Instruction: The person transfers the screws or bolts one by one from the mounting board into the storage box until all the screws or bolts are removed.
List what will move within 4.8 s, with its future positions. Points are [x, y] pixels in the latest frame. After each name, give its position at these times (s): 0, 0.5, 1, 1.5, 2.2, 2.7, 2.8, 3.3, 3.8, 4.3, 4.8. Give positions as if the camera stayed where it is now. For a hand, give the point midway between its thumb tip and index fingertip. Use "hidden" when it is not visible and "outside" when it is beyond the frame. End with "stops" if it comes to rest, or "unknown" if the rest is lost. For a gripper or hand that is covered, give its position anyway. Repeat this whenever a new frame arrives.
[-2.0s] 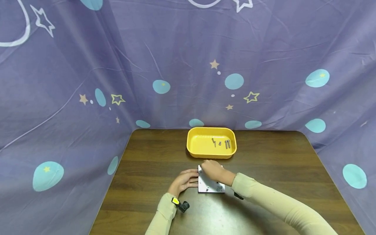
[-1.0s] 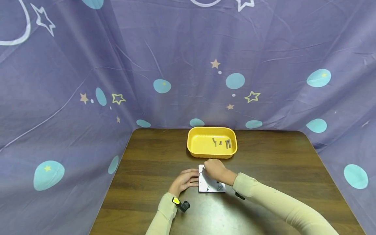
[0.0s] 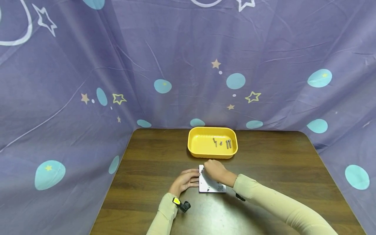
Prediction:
right hand: [203, 170] [203, 170] [202, 170] [202, 170] [203, 169] [203, 170] [203, 170] [202, 171] [200, 172] [199, 172] [198, 164]

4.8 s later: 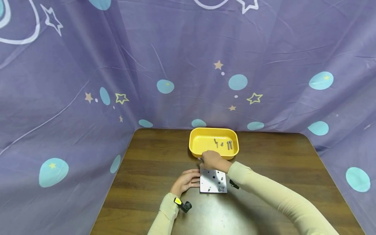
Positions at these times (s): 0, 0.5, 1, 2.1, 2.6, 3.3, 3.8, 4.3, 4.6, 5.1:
large silver bolt: [200, 160] [210, 139] hidden [204, 140] stops
small silver screw: hidden [204, 168] [204, 168] [204, 168] [204, 167] [204, 168] [204, 165] [212, 144] [216, 145] [216, 146]
right hand: [200, 164] [205, 142] [209, 147] [201, 161] [200, 169] [200, 170] [199, 164] [208, 144] stops

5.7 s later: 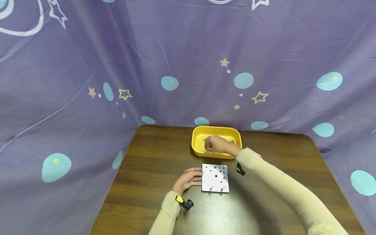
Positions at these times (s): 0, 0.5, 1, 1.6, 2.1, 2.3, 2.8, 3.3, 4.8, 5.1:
small silver screw: hidden [204, 171] [204, 170] [204, 170] [213, 145] [215, 141] stops
right hand: [202, 150] [199, 171] [201, 172] [201, 168] [208, 144] [212, 139] [212, 137] [212, 140] [220, 178] [221, 177]

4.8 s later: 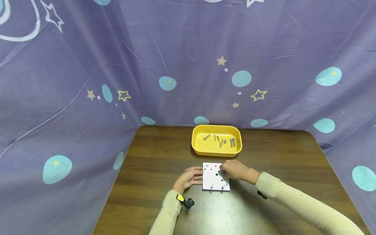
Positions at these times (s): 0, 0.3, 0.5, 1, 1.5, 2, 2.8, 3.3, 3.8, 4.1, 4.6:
small silver screw: [224, 175] [224, 174] [223, 174] [222, 174] [221, 172] [222, 151] [221, 138] stops
right hand: [220, 177] [221, 176] [221, 176] [218, 171] [218, 173] [217, 150] [218, 139] [217, 137] [216, 157] [221, 176] [224, 186]

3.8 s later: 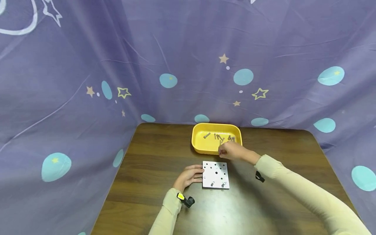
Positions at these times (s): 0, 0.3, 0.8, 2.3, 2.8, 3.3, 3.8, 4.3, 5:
small silver screw: hidden [224, 181] [224, 180] [224, 180] [225, 151] [223, 136] [224, 138] stops
right hand: [216, 156] [221, 175] [224, 185] [222, 181] [222, 153] [220, 135] [219, 134] [220, 138] [210, 140]

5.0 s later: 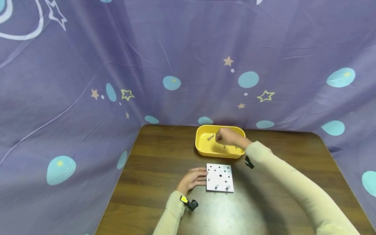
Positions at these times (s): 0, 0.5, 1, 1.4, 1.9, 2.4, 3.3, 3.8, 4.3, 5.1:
small silver screw: [209, 180] [209, 180] [209, 180] [208, 180] [208, 180] [208, 180] [208, 180] [209, 178] [219, 147] [226, 143]
right hand: [214, 143] [204, 171] [206, 181] [206, 181] [205, 182] [205, 180] [206, 181] [205, 175] [215, 146] [221, 138]

